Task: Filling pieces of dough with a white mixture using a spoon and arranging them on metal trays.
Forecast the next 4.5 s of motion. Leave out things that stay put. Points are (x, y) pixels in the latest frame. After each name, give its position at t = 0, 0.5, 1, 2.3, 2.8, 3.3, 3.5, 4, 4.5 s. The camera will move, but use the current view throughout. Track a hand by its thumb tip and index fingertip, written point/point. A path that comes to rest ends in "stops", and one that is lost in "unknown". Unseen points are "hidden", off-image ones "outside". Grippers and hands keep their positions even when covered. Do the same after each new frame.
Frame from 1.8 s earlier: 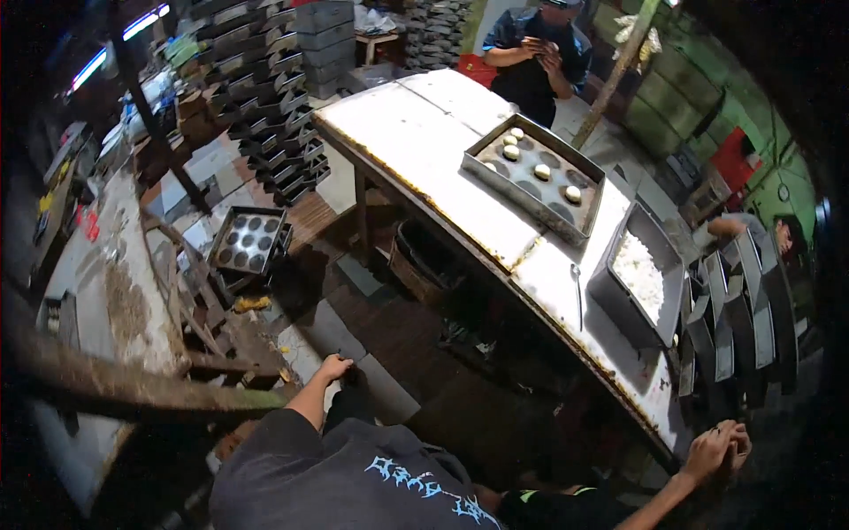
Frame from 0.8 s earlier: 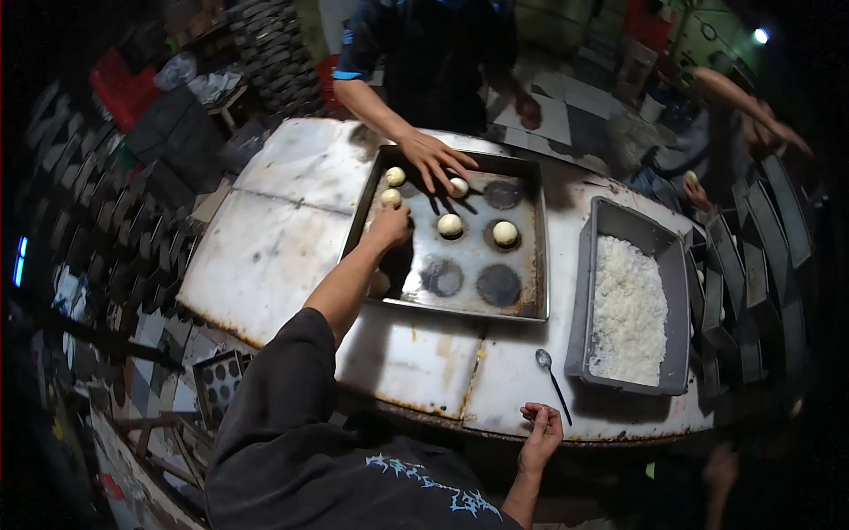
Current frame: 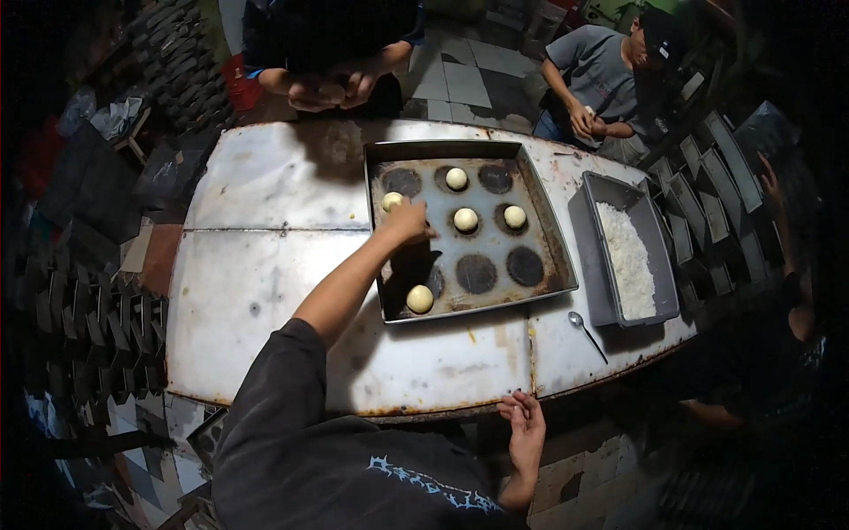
dough ball: (393, 203) (408, 200) (478, 317) hidden hidden hidden hidden hidden hidden
left hand: (417, 219)/(415, 198) (388, 208)/(413, 197) (487, 322)/(483, 299) outside outside outside outside outside unknown
right hand: (516, 406)/(515, 395) (522, 412)/(524, 400) (574, 345)/(567, 342) outside outside unknown

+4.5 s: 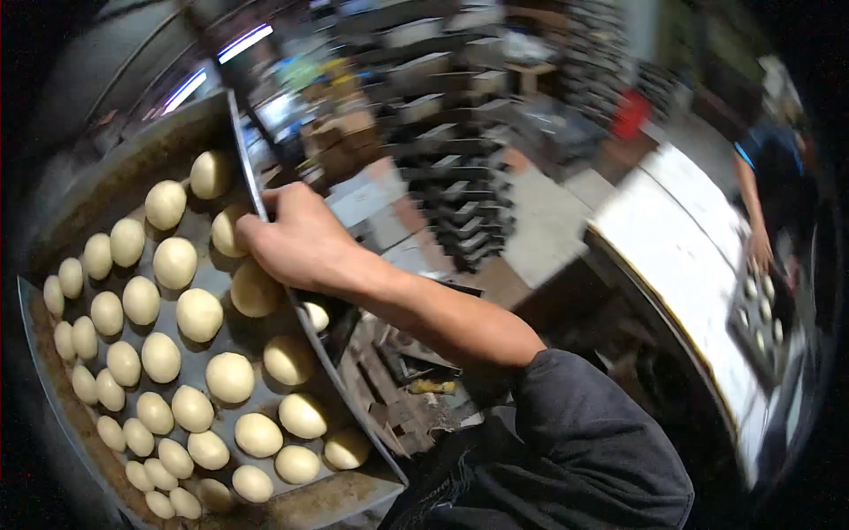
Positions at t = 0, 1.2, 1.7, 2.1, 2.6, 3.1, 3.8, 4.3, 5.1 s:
metal tray of dough balls: (192, 344) (667, 199) (677, 206) stops
metal spoon: (760, 440) (760, 440) (760, 440) (760, 440) (781, 429) (771, 443) hidden (773, 437) hidden
dough ball: hidden hidden (706, 318) (723, 441) (753, 468) (766, 446) (772, 421) (778, 408) (793, 377)
left hand: (190, 481)/(190, 460) (598, 153)/(594, 163) (704, 311)/(707, 318) (736, 434)/(734, 438) (755, 464)/(760, 457) (773, 439)/(770, 440) (779, 417)/(776, 419) (786, 403)/(783, 399) unknown
right hand: (253, 228)/(260, 231) (717, 245)/(721, 240) (707, 331)/(715, 321) (749, 441)/(750, 440) unknown

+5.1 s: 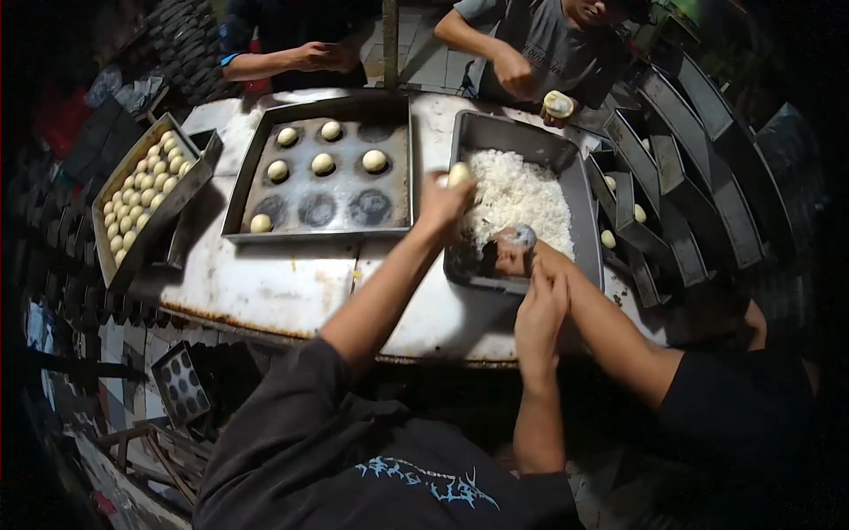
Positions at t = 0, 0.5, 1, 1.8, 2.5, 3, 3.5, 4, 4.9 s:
metal spoon: (525, 244) (423, 283) (406, 312) (406, 312) (406, 312) (406, 312) (385, 300) (363, 304) (534, 276)
dough ball: (459, 176) (359, 306) (286, 328) (290, 325) (293, 323) (268, 206) stops
dough ball: hidden hidden hidden (139, 213) (162, 203) (120, 209) (290, 372) (371, 376) (435, 298)
left hand: (483, 183)/(461, 173) (348, 309)/(354, 291) (265, 331)/(271, 310) (235, 254)/(230, 223) (166, 212)/(170, 196) (108, 216)/(127, 204) (285, 376)/(310, 363) (369, 386)/(382, 374) (408, 306)/(435, 286)
right hand: (536, 279)/(536, 257) (441, 302)/(440, 290) (262, 354)/(262, 342) (263, 299)/(265, 298) (269, 304)/(277, 293) (240, 202)/(256, 191) (402, 309)/(410, 301) (385, 324)/(389, 319) (555, 289)/(555, 289)

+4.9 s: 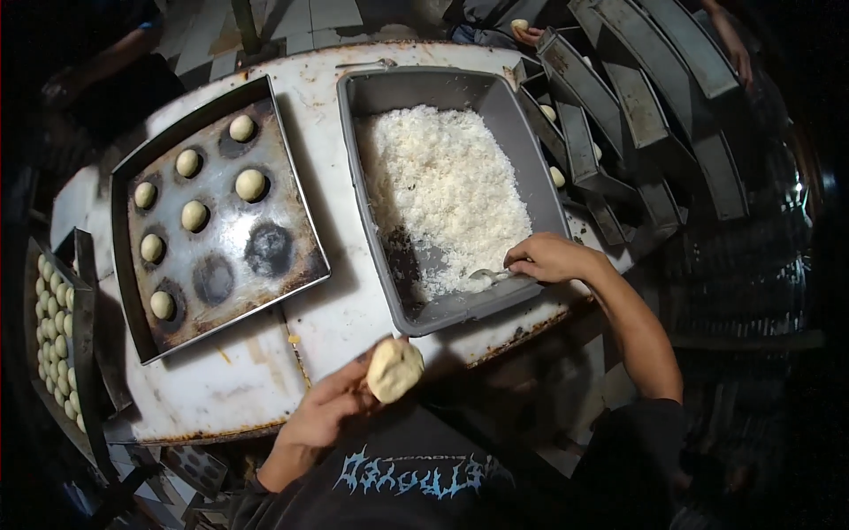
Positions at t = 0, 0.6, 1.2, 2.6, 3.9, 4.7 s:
metal spoon: (491, 274) (508, 280) (356, 368) (239, 431) hidden hidden
dough ball: (394, 370) (482, 250) (260, 401) hidden hidden hidden
left hand: (371, 396)/(386, 347) (461, 232)/(455, 218) (272, 388)/(257, 355) (172, 438)/(150, 408) (235, 495)/(237, 490) (233, 466)/(242, 459)
right hand: (515, 272)/(513, 268) (485, 304)/(489, 277) (366, 351)/(357, 337) (186, 412)/(183, 408) (220, 292)/(220, 276) (255, 419)/(257, 412)

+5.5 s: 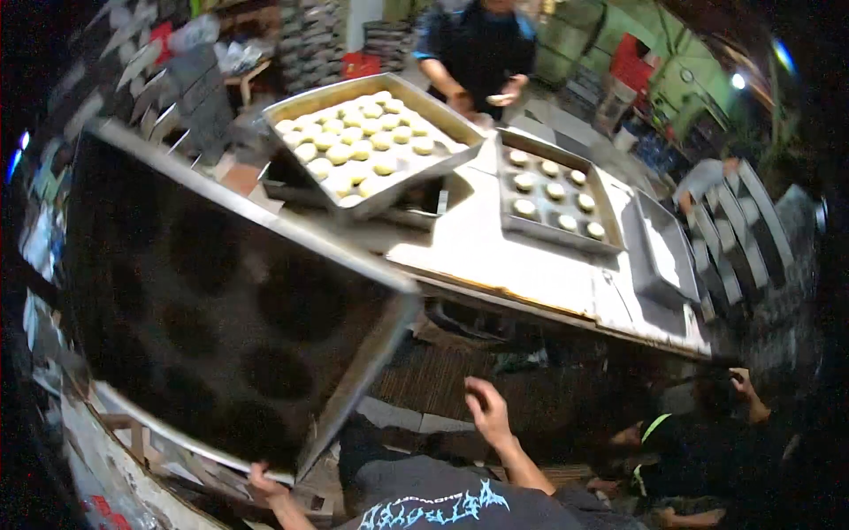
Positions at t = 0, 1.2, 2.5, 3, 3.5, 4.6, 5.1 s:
metal tray with nine round marks: (232, 318) (571, 175) (560, 197) stops
metal spoon: hidden (614, 266) hidden hidden (633, 264) (656, 265) (654, 281)
dough ball: hidden hidden (463, 144) (453, 160) (512, 306) (653, 300) (645, 297)
left hand: (252, 461)/(259, 453) (552, 238)/(557, 224) (552, 280)/(556, 260) (404, 286)/(409, 277) (515, 310)/(526, 304) (649, 298)/(651, 300) (649, 294)/(642, 293)
right hand: (471, 401)/(477, 386) (621, 279)/(614, 283) (621, 211)/(618, 212) (447, 159)/(456, 153) (557, 311)/(555, 304) (672, 276)/(668, 273) (658, 285)/(655, 287)

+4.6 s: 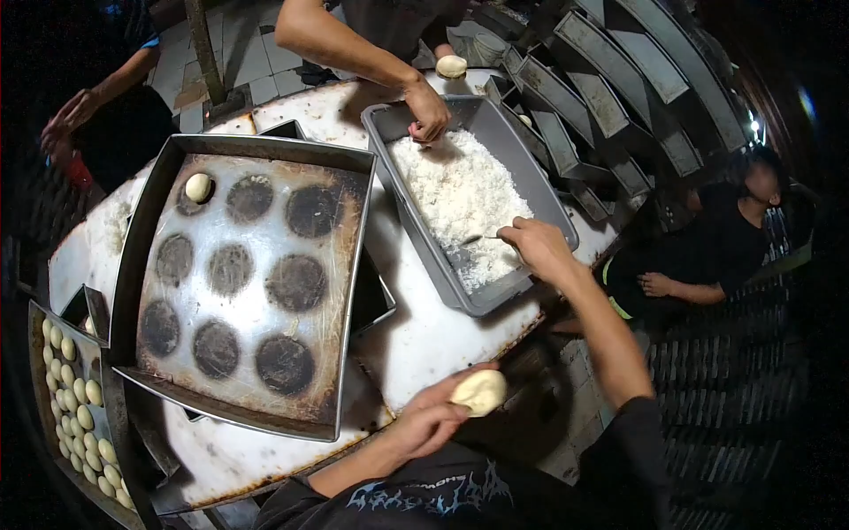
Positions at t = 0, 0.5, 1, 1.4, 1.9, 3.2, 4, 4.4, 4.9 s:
metal spoon: (478, 238) (485, 274) (500, 232) (518, 238) (540, 246) (431, 340) stops
dough ball: (479, 392) (464, 371) (467, 300) (436, 383) (484, 264) outside (279, 450) (253, 410) (221, 345)
dough ball: (99, 461) (99, 461) (99, 461) (99, 461) (99, 461) (99, 461) (99, 461) (98, 391) (100, 493)
left hand: (466, 404)/(479, 370) (465, 388)/(459, 354) (467, 320)/(460, 299) (435, 399)/(428, 376) (475, 273)/(470, 254) (336, 527)/(316, 515) (171, 510)/(144, 491) (106, 388)/(100, 366) (103, 507)/(89, 465)
right hand: (517, 240)/(507, 233) (495, 267)/(491, 262) (519, 235)/(510, 230) (471, 260)/(463, 261) (552, 255)/(545, 247) outside/(336, 529) (261, 443)/(263, 440) (283, 423)/(285, 416) (218, 350)/(221, 324)

